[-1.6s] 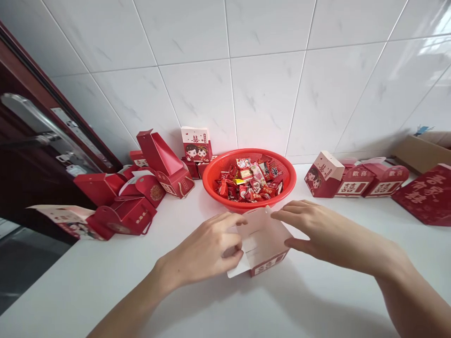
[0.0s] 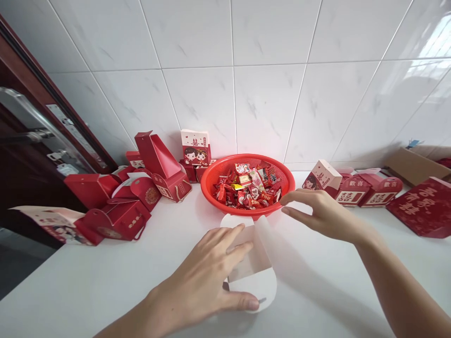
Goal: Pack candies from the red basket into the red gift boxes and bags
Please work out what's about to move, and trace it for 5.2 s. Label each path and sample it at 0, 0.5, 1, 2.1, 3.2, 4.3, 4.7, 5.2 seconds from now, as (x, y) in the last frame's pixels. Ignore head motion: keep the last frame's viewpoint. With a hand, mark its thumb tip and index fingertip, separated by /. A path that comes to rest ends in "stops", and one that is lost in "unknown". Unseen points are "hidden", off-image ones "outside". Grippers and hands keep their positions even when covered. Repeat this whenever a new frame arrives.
red and white double-happiness gift box: (250, 263) (243, 255) stops
left hand: (258, 309)/(256, 254) (229, 197)/(232, 195) (237, 188)/(243, 185) (237, 173)/(237, 177) (247, 176)/(246, 178) (271, 172)/(270, 181) (255, 199)/(257, 189) (260, 175)/(260, 167)
right hand: (283, 208)/(279, 210) (266, 203)/(275, 217) (271, 203)/(271, 214) (270, 204)/(271, 214) (270, 202)/(270, 210) (281, 178)/(281, 182) (278, 182)/(281, 184) (282, 178)/(279, 176)

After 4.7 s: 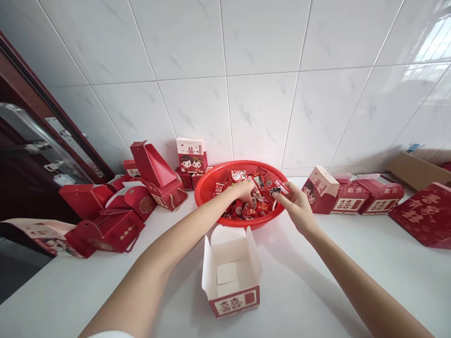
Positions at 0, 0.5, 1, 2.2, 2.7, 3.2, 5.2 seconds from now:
handful of red wrapped candies: (279, 189) (282, 186) (281, 182) (269, 170) stops
left hand: (252, 207)/(254, 197) (256, 183)/(256, 175) (260, 174)/(257, 167) (263, 175)/(263, 174) (247, 167)/(247, 171) unknown
right hand: (272, 191)/(276, 193) (276, 187)/(273, 185) (274, 179)/(274, 176) (260, 172)/(265, 169) (264, 168)/(268, 169) stops

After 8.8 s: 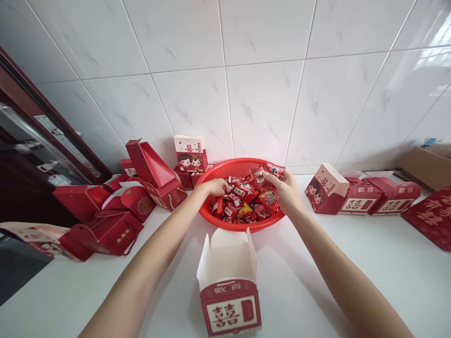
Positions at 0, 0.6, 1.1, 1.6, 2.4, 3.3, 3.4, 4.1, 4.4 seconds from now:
left hand: (220, 197)/(228, 196) (236, 199)/(230, 201) (241, 190)/(238, 187) (239, 180)/(236, 184) (226, 186)/(227, 189) (224, 201)/(227, 201) (221, 205)/(225, 204) (237, 205)/(227, 203) (239, 208)/(232, 204)

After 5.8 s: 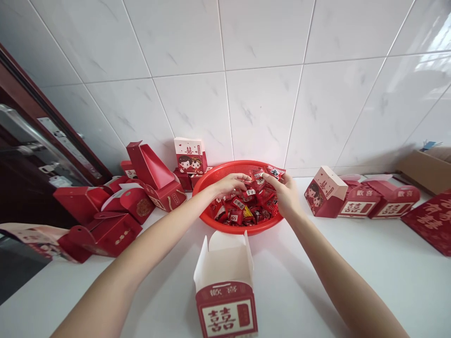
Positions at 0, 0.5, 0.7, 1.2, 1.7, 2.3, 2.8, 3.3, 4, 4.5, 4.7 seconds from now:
left hand: (247, 191)/(250, 183) (241, 182)/(244, 175) (241, 181)/(243, 174) (237, 181)/(241, 181) (235, 194)/(236, 198) (230, 208)/(236, 208) (238, 195)/(237, 197) (237, 188)/(240, 188) (248, 193)/(244, 194) (238, 217)/(247, 213) (239, 217)/(237, 213)

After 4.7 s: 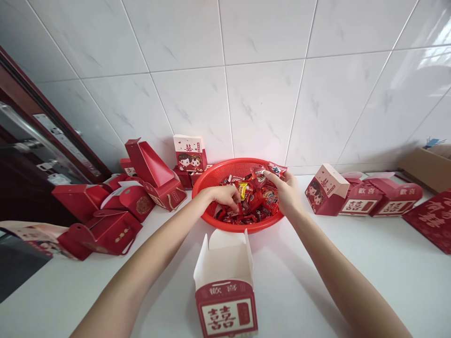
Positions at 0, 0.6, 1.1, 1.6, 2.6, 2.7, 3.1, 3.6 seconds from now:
handful of red wrapped candies: (272, 172) (273, 171) (273, 171) (264, 176) (233, 215) (233, 221) (229, 240) (227, 279)
left hand: (239, 215)/(237, 211) (242, 176)/(243, 172) (242, 180)/(246, 166) (245, 185)/(249, 170) (223, 233)/(229, 205) (223, 241)/(230, 213) (219, 267)/(227, 233) unknown
right hand: (263, 169)/(267, 169) (266, 169)/(268, 168) (267, 169)/(269, 168) (259, 172)/(260, 171) (222, 216)/(226, 205) (221, 222)/(225, 212) (227, 236)/(220, 231) (243, 270)/(221, 276)

